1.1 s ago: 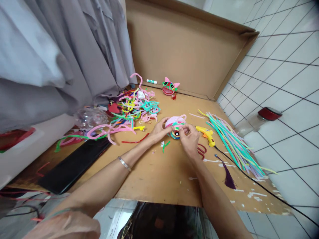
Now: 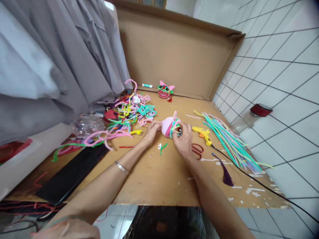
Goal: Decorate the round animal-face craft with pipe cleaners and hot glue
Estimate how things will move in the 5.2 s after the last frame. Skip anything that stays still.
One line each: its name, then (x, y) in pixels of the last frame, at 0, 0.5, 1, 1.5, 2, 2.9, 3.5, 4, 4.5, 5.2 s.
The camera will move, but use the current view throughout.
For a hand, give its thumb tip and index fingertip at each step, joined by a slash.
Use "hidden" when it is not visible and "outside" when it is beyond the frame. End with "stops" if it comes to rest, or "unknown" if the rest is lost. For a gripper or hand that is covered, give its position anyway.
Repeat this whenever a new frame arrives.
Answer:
yellow hot glue gun: (204, 134) (204, 134) (204, 134) (204, 134) (204, 134) (204, 131) (196, 123) stops
left hand: (161, 125)/(161, 125) (160, 129)/(159, 119) (170, 140)/(163, 109) (172, 142)/(164, 112) (172, 140)/(161, 110) (169, 136)/(166, 117) (171, 135)/(167, 118) stops
right hand: (175, 131)/(176, 124) (168, 136)/(172, 122) (170, 137)/(168, 123) (170, 137)/(170, 121) (170, 136)/(175, 118) (201, 131)/(206, 133) (193, 129)/(197, 128) (193, 129)/(195, 129) stops

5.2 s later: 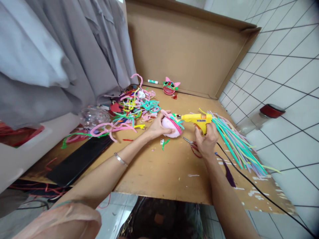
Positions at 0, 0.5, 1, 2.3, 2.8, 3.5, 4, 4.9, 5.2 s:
round pipe-cleaner animal face with loop ears: (172, 126) (172, 126) (173, 126) (173, 126) (172, 126) (173, 126) (173, 125) (184, 138) (186, 141)
yellow hot glue gun: (199, 119) (200, 119) (200, 119) (199, 120) (199, 119) (202, 119) (215, 122) (213, 134) (213, 134)
left hand: (174, 131)/(171, 112) (174, 131)/(171, 112) (174, 131)/(171, 112) (174, 132)/(172, 113) (175, 132)/(171, 113) (175, 132)/(172, 113) (174, 134)/(173, 114) (183, 150)/(192, 129) (184, 154)/(196, 133)
right hand: (197, 127)/(199, 128) (198, 126)/(200, 130) (197, 126)/(200, 130) (197, 127)/(199, 126) (196, 126)/(198, 126) (198, 125)/(202, 126) (208, 125)/(212, 129) (195, 126)/(196, 118) (193, 131)/(193, 118)

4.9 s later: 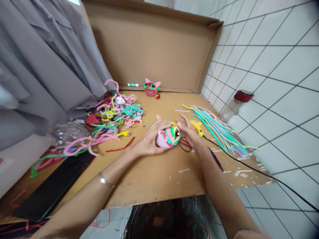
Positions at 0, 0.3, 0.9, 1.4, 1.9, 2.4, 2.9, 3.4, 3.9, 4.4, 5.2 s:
round pipe-cleaner animal face with loop ears: (169, 136) (171, 139) (170, 134) (172, 126) (169, 127) (168, 129) (169, 129) (165, 127) (158, 125) (161, 126) (166, 128)
left hand: (169, 149)/(173, 127) (171, 152)/(177, 130) (168, 146)/(170, 122) (164, 134)/(164, 120) (164, 130)/(164, 121) (164, 132)/(164, 121) (165, 134)/(164, 122) (157, 128)/(158, 118) (148, 123)/(156, 121) (151, 125)/(155, 118) (162, 131)/(161, 121)
right hand: (177, 123)/(179, 115) (175, 128)/(176, 115) (175, 126)/(176, 115) (177, 121)/(187, 115) (172, 124)/(186, 114) (170, 125)/(185, 114) (169, 125)/(183, 114) (178, 122)/(183, 116) (178, 122)/(180, 119) (170, 126)/(180, 116) (164, 130)/(174, 119)

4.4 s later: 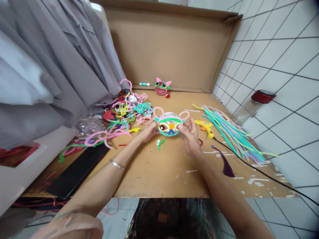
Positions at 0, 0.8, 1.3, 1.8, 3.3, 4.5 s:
round pipe-cleaner animal face with loop ears: (170, 125) (175, 127) stops
left hand: (161, 123)/(164, 117) (171, 130)/(170, 120) (172, 128)/(171, 120) (173, 128)/(171, 120) (172, 131)/(173, 118) (173, 133)/(172, 117)
right hand: (179, 125)/(189, 115) (173, 129)/(183, 119) (174, 128)/(184, 116) (175, 128)/(183, 118) (175, 128)/(183, 120) (176, 127)/(192, 115)

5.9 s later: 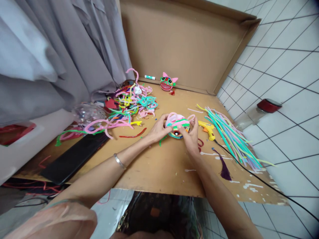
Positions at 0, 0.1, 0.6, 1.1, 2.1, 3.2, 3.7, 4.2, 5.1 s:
left hand: (172, 128)/(173, 118) (171, 127)/(173, 117) (164, 124)/(169, 116) (165, 126)/(171, 117) unknown
right hand: (179, 126)/(194, 116) (182, 124)/(194, 116) (181, 125)/(192, 118) (180, 127)/(189, 120) (182, 125)/(188, 121) (182, 127)/(190, 120) (184, 126)/(189, 121) (185, 126)/(190, 123) (185, 125)/(187, 124)

